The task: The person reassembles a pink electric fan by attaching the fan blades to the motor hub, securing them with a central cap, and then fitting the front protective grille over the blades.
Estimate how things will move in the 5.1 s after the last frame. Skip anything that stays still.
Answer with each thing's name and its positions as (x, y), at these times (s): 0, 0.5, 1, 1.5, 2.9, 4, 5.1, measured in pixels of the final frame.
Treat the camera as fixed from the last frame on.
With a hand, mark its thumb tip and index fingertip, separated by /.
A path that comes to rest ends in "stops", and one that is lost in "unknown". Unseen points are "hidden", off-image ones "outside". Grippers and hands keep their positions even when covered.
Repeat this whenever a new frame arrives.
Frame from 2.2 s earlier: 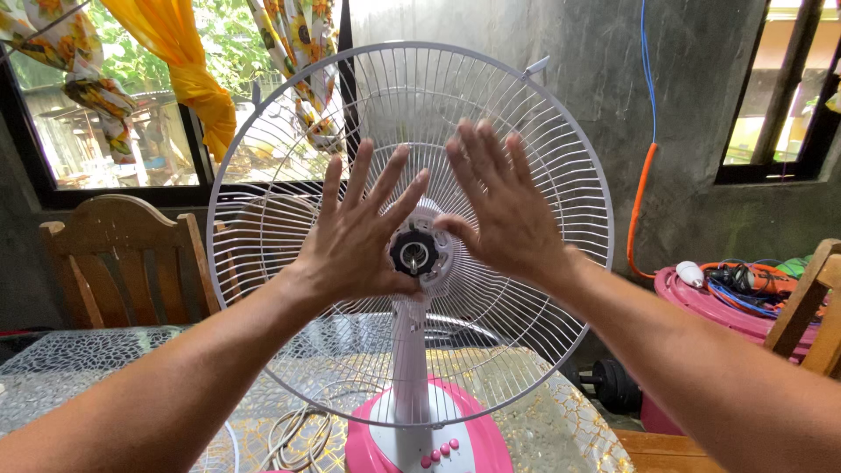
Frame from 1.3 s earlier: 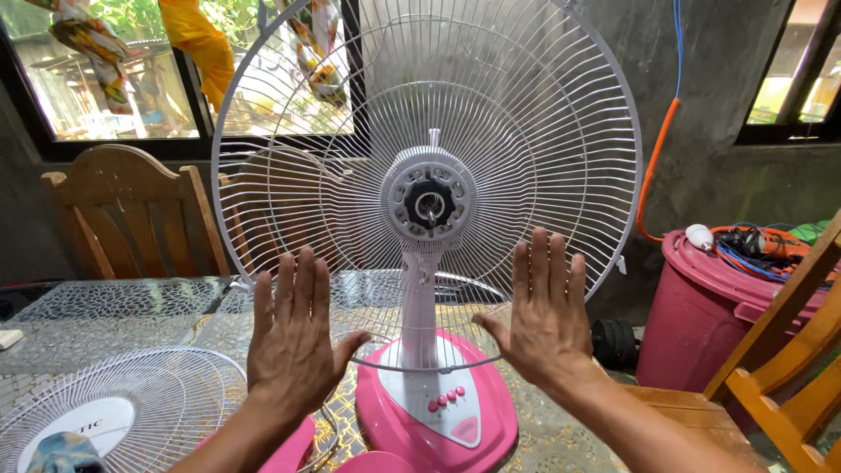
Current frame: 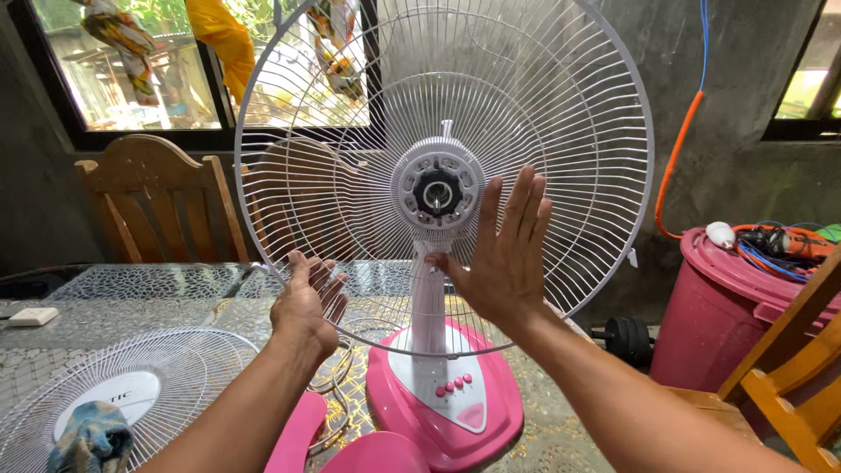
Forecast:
pink three-blade fan propeller: (335, 464) (335, 464) (335, 464) (335, 464) outside (301, 434) (390, 242)
left hand: (294, 252)/(318, 263) (268, 241)/(214, 255) (416, 212)/(421, 103) (388, 261)/(371, 163) outside (401, 396)/(355, 354) (465, 245)/(387, 204)
right hand: (428, 258)/(499, 182) (401, 342)/(461, 264) (439, 226)/(457, 116) (477, 260)/(527, 176) (383, 436)/(405, 437) (441, 320)/(457, 304) (534, 160)/(552, 166)

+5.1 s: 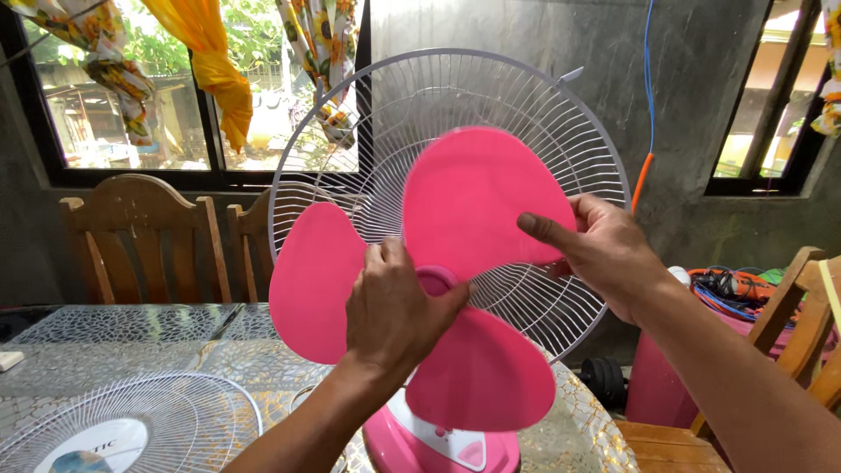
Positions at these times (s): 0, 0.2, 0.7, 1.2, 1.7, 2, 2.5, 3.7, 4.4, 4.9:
pink three-blade fan propeller: (431, 285) (438, 270) (450, 256) (450, 264) (439, 265) (439, 261) (444, 264) (448, 254) stops
left hand: (469, 288)/(400, 250) (478, 271)/(403, 250) (489, 255)/(413, 244) (473, 252)/(416, 237) (435, 264)/(410, 267) (398, 267)/(401, 240) (410, 256)/(432, 233) (425, 267)/(436, 238) (423, 271)/(408, 256) (435, 304)/(433, 224)
right hand: (527, 218)/(539, 223) (523, 258)/(526, 268) (482, 295)/(479, 272) (466, 280)/(452, 262) (453, 273)/(446, 257) (453, 264)/(447, 257) (464, 271)/(445, 254) (465, 262)/(456, 240) (457, 255)/(465, 250) (451, 295)/(461, 222)

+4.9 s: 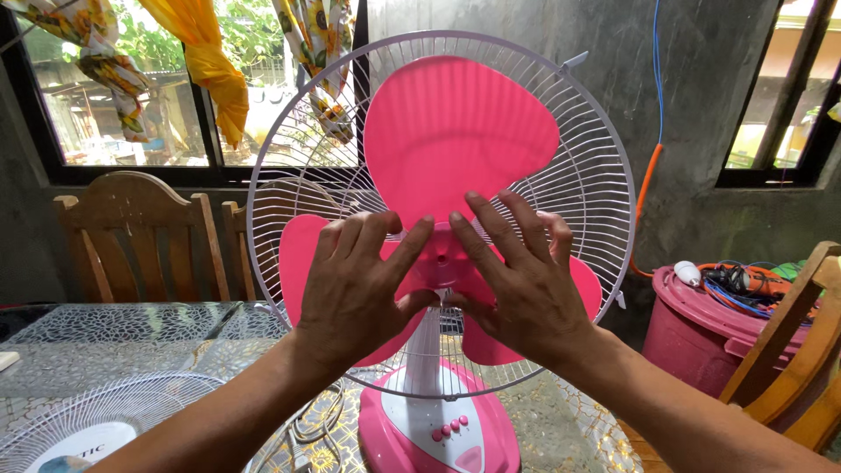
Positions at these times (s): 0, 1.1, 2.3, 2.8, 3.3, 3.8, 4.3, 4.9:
left hand: (432, 306)/(428, 222) (434, 293)/(432, 217) (416, 272)/(424, 221) (422, 275)/(428, 221) (376, 174)/(320, 120) (257, 180)/(276, 182) (284, 208)/(301, 190) (287, 209)/(305, 193)
right hand: (449, 296)/(458, 219) (449, 289)/(455, 219) (431, 288)/(457, 220) (426, 284)/(456, 235) (426, 286)/(462, 243) (423, 288)/(458, 242) (428, 285)/(467, 244) (419, 277)/(475, 244)

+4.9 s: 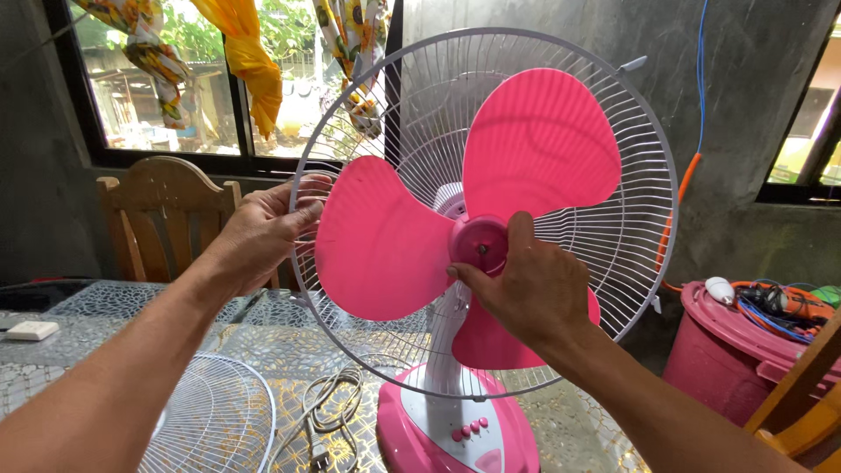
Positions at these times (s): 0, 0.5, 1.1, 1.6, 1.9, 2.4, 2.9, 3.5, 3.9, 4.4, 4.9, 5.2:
left hand: (322, 202)/(339, 187) (438, 236)/(409, 158) (460, 266)/(435, 217) (468, 268)/(431, 247) (464, 264)/(440, 227) (454, 243)/(440, 216) (466, 268)/(488, 224) (477, 280)/(496, 229) (458, 272)/(490, 226) (478, 272)/(492, 223) (465, 263)/(488, 226) (480, 269)/(479, 216)
right hand: (451, 278)/(510, 247) (488, 268)/(528, 241) (500, 266)/(545, 239) (504, 257)/(544, 234) (500, 251)/(527, 231) (494, 266)/(489, 252) (499, 261)/(488, 250) (563, 248)/(589, 207) (628, 180)/(694, 136) (626, 207)/(624, 194) (626, 199)/(607, 200) (626, 198)/(606, 202)

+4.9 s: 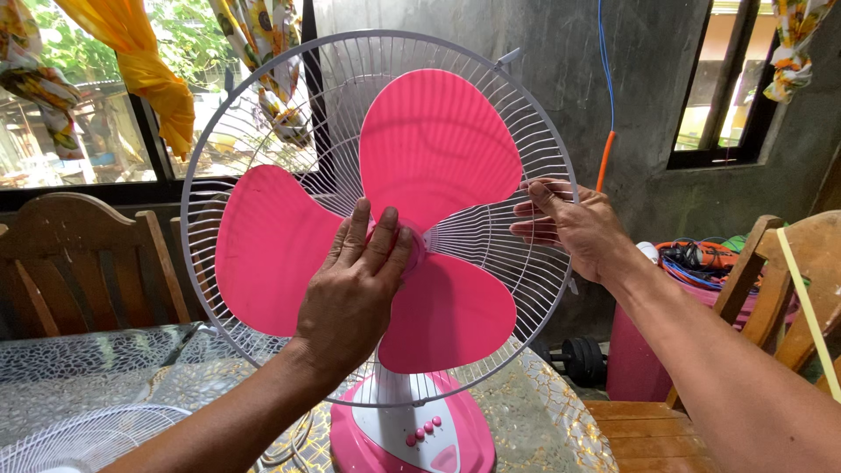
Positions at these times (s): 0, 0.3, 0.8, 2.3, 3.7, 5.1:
left hand: (388, 269)/(406, 229) (403, 273)/(394, 220) (385, 264)/(388, 229) (385, 259)/(381, 252) (386, 255)/(366, 269) (393, 261)/(365, 256)
right hand: (536, 188)/(523, 190) (536, 186)/(522, 191) (536, 188)/(523, 193) (552, 191)/(531, 203) (516, 322)/(498, 304) (577, 184)/(559, 169)

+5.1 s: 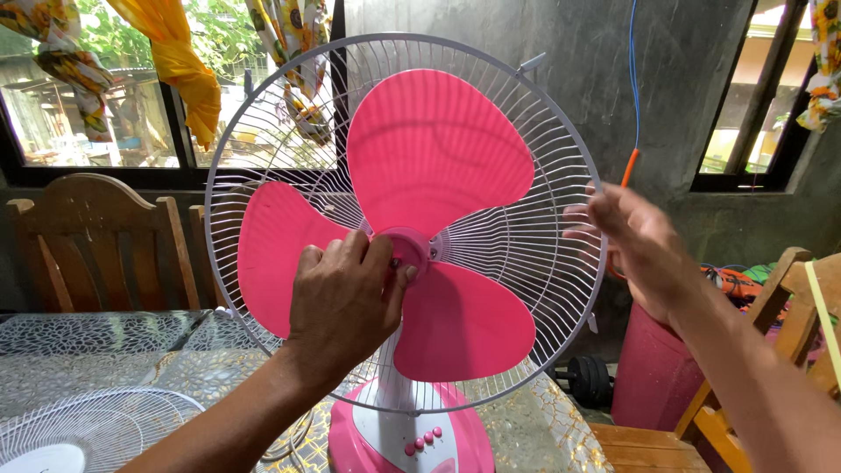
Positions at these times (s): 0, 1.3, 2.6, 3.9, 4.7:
pink three-blade fan propeller: (399, 256) (397, 256) (386, 259) (330, 243) (321, 240)
left hand: (408, 270)/(380, 263) (400, 263)/(383, 287) (385, 266)/(372, 257) (334, 238)/(338, 238) (331, 225)/(348, 230)
right hand: (603, 205)/(582, 187) (492, 230)/(532, 162) (558, 274)/(528, 269) (309, 393)/(371, 298) (298, 391)/(374, 280)

